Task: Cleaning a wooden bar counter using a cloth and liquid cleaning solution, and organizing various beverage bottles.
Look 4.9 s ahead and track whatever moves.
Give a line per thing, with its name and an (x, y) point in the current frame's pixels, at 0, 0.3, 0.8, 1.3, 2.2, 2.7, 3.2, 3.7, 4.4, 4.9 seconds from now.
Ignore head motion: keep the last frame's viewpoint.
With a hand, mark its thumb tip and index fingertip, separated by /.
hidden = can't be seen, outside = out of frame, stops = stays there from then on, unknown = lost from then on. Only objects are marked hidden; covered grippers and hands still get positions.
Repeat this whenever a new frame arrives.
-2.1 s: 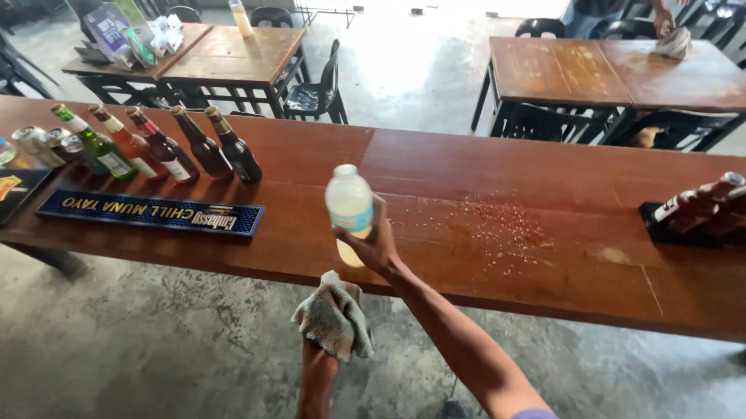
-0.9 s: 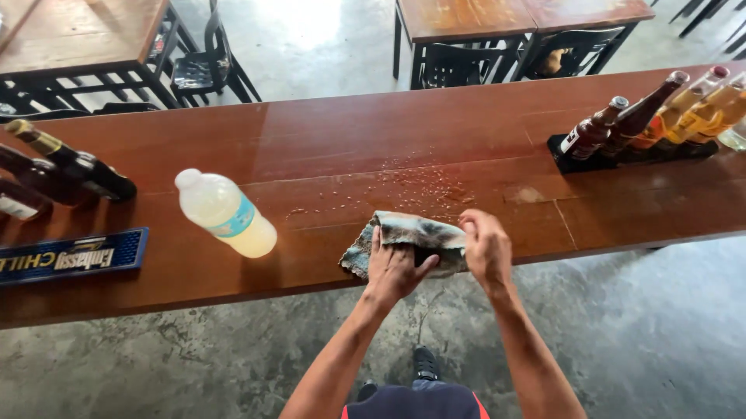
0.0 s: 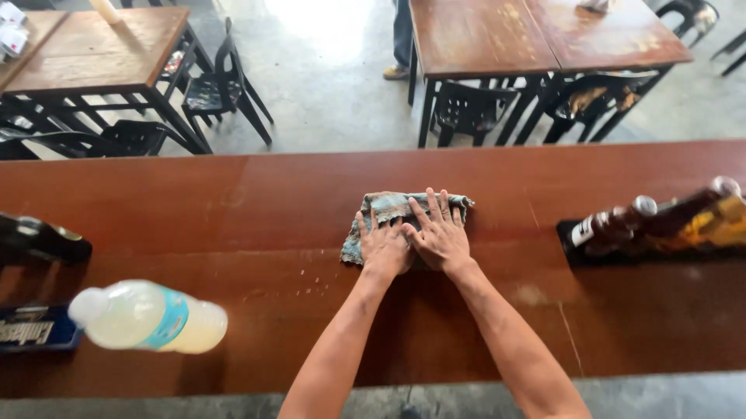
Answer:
blue-gray striped cloth: (403, 226) (394, 181) (395, 165) (396, 169) (396, 297) (383, 306) (368, 216) (350, 165) (357, 174) (359, 240)
left hand: (411, 245)/(403, 210) (402, 194)/(394, 168) (402, 169)/(396, 149) (402, 183)/(394, 157) (400, 315)/(387, 282) (389, 322)/(375, 289) (374, 228)/(360, 199) (363, 166)/(351, 141) (364, 182)/(350, 153) (370, 268)/(348, 229)
right hand: (404, 228)/(413, 198) (395, 177)/(401, 153) (397, 151)/(405, 131) (397, 174)/(409, 149) (398, 314)/(406, 273) (385, 325)/(399, 279) (369, 218)/(380, 186) (358, 157)/(366, 136) (363, 174)/(371, 142) (366, 257)/(372, 220)

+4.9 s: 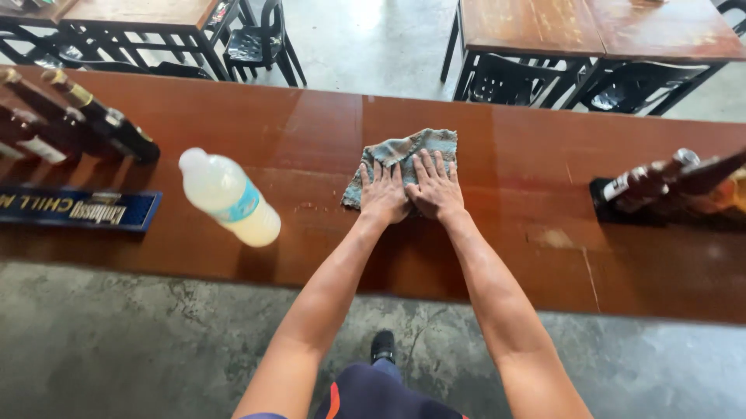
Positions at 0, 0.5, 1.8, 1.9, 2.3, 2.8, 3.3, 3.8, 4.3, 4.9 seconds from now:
blue-gray striped cloth: (404, 170) (402, 237) (377, 122) (381, 117) (379, 121) (378, 131) (381, 186) (383, 247) (380, 248) (373, 169)
left hand: (411, 196)/(395, 159) (416, 264)/(392, 228) (386, 116)/(368, 95) (387, 111)/(369, 91) (382, 108)/(371, 87) (376, 139)/(366, 111) (379, 200)/(368, 168) (383, 267)/(366, 233) (384, 266)/(364, 228) (379, 174)/(362, 143)
right hand: (409, 184)/(418, 154) (410, 258)/(416, 221) (379, 110)/(389, 89) (384, 103)/(393, 82) (383, 103)/(395, 85) (378, 135)/(391, 112) (381, 193)/(394, 168) (381, 265)/(395, 230) (381, 257)/(390, 219) (376, 167)/(384, 142)

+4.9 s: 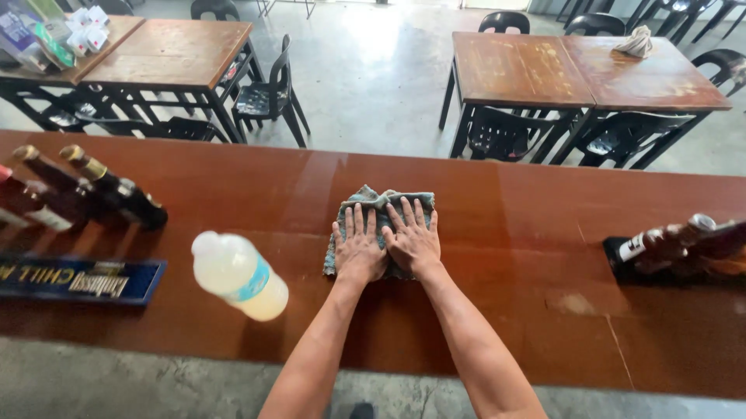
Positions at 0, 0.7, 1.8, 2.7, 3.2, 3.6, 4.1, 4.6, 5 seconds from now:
blue-gray striped cloth: (381, 232) (384, 179) (406, 272) (409, 316) (390, 266) (375, 202) (376, 186) (378, 211) (384, 271)
left hand: (388, 237)/(370, 206) (389, 168)/(372, 145) (408, 289)/(395, 254) (416, 332)/(396, 292) (396, 272)/(374, 236) (380, 199)/(356, 176) (380, 171)/(359, 155) (381, 218)/(364, 191) (387, 286)/(370, 253)
right hand: (384, 230)/(391, 204) (391, 161)/(394, 149) (409, 282)/(415, 250) (413, 329)/(420, 292) (392, 267)/(401, 236) (379, 197)/(383, 175) (381, 170)/(384, 154) (383, 215)/(390, 192) (388, 280)/(397, 249)

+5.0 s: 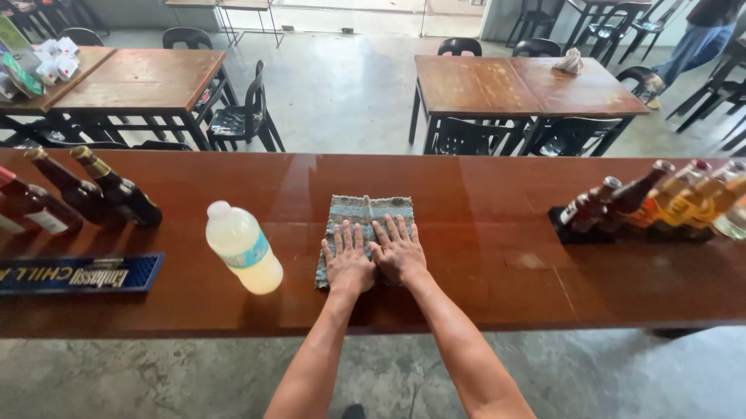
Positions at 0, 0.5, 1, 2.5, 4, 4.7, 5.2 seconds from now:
plastic bottle of cleaning solution with blue label: (245, 249) (245, 249) (245, 249) (245, 249) (211, 338) (144, 244) (147, 251)
blue-gray striped cloth: (367, 239) (373, 289) (366, 251) (364, 245) (364, 263) (350, 260) (292, 289)
left hand: (371, 250)/(354, 224) (383, 303)/(362, 271) (373, 258)/(352, 228) (365, 256)/(352, 227) (225, 320)/(237, 325) (164, 256)/(134, 221) (180, 310)/(152, 292)
right hand: (371, 246)/(377, 221) (378, 303)/(384, 272) (370, 253)/(376, 226) (363, 252)/(373, 224) (361, 271)/(375, 242) (330, 276)/(343, 243) (267, 316)/(269, 280)

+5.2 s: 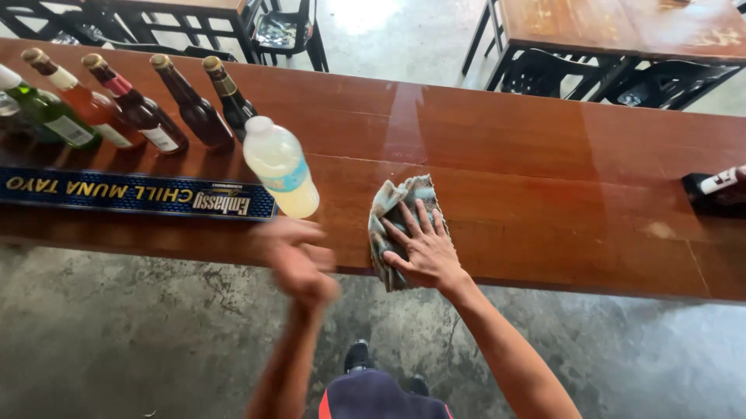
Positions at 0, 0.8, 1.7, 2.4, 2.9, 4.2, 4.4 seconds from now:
blue-gray striped cloth: (409, 230) (409, 150) (417, 111) (401, 177) (396, 254) (376, 207) (392, 166)
left hand: (341, 245)/(313, 224) (414, 145)/(394, 117) (422, 88)/(407, 81) (416, 190)/(390, 164) (374, 256)/(373, 244) (397, 199)/(377, 171) (409, 156)/(392, 131)
right hand: (385, 254)/(383, 219) (395, 173)/(400, 135) (407, 119)/(407, 95) (399, 196)/(395, 166) (379, 281)/(386, 240) (386, 203)/(392, 174) (400, 164)/(406, 136)

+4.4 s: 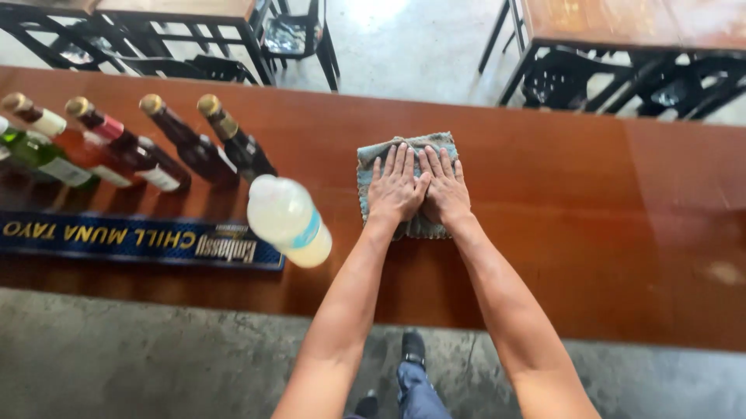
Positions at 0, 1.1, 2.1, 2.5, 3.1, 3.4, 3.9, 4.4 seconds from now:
blue-gray striped cloth: (408, 185) (425, 141) (413, 273) (403, 281) (559, 290) (680, 298) (658, 252) (623, 163)
left hand: (427, 175)/(408, 147) (441, 130)/(424, 109) (439, 314)/(414, 262) (401, 297)/(408, 267) (569, 310)/(577, 273) (699, 332)/(708, 288) (676, 264)/(669, 225) (637, 161)/(630, 132)
right hand: (417, 182)/(423, 151) (432, 137)/(435, 111) (415, 293)/(421, 252) (410, 296)/(419, 257) (573, 304)/(578, 267) (686, 317)/(699, 279) (651, 248)/(666, 216) (625, 155)/(637, 131)

